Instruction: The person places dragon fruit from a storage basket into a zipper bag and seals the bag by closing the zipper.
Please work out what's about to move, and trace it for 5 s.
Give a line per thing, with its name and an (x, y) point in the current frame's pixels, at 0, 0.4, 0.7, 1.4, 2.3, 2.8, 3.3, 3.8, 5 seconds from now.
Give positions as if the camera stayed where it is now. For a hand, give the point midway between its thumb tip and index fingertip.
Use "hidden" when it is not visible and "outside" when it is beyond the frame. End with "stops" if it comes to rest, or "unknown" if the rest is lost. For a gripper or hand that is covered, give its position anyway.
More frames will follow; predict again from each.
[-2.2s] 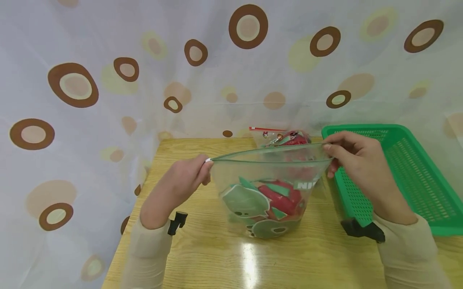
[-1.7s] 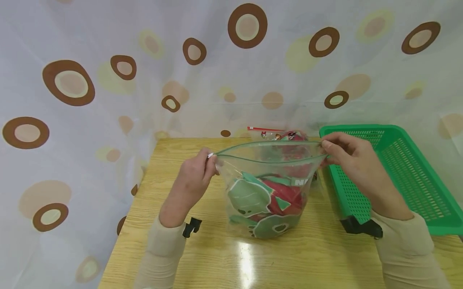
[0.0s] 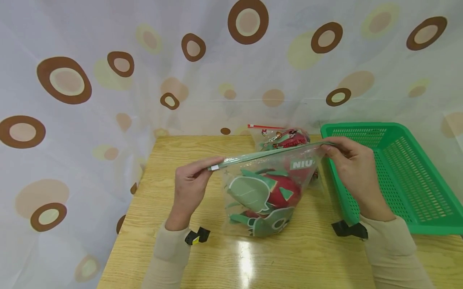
clear zipper bag with green cartoon print holding dragon fruit: (265, 193) (264, 194) (263, 194) (264, 198) (269, 196) (272, 194) (272, 192) (270, 198) (266, 204)
left hand: (225, 162) (225, 162) (224, 163) (233, 170) (239, 177) (241, 180) (244, 185) (244, 185) (239, 184)
right hand: (323, 145) (322, 145) (321, 145) (302, 164) (240, 193) (238, 195) (238, 198) (249, 193) (286, 178)

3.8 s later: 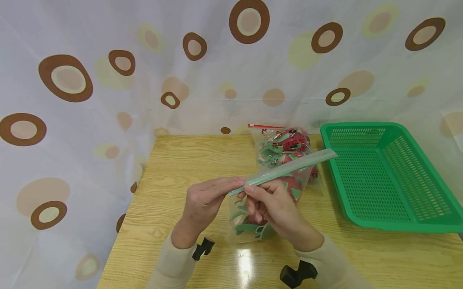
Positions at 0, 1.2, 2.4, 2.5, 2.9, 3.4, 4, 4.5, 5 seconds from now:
clear zipper bag with green cartoon print holding dragon fruit: (271, 196) (266, 202) (267, 203) (267, 203) (266, 203) (265, 202) (263, 201) (257, 192) (245, 187)
left hand: (244, 183) (240, 182) (234, 182) (234, 182) (232, 183) (231, 182) (228, 179) (217, 171) (207, 163)
right hand: (249, 191) (286, 176) (326, 164) (328, 163) (330, 160) (334, 159) (307, 175) (282, 193) (275, 189)

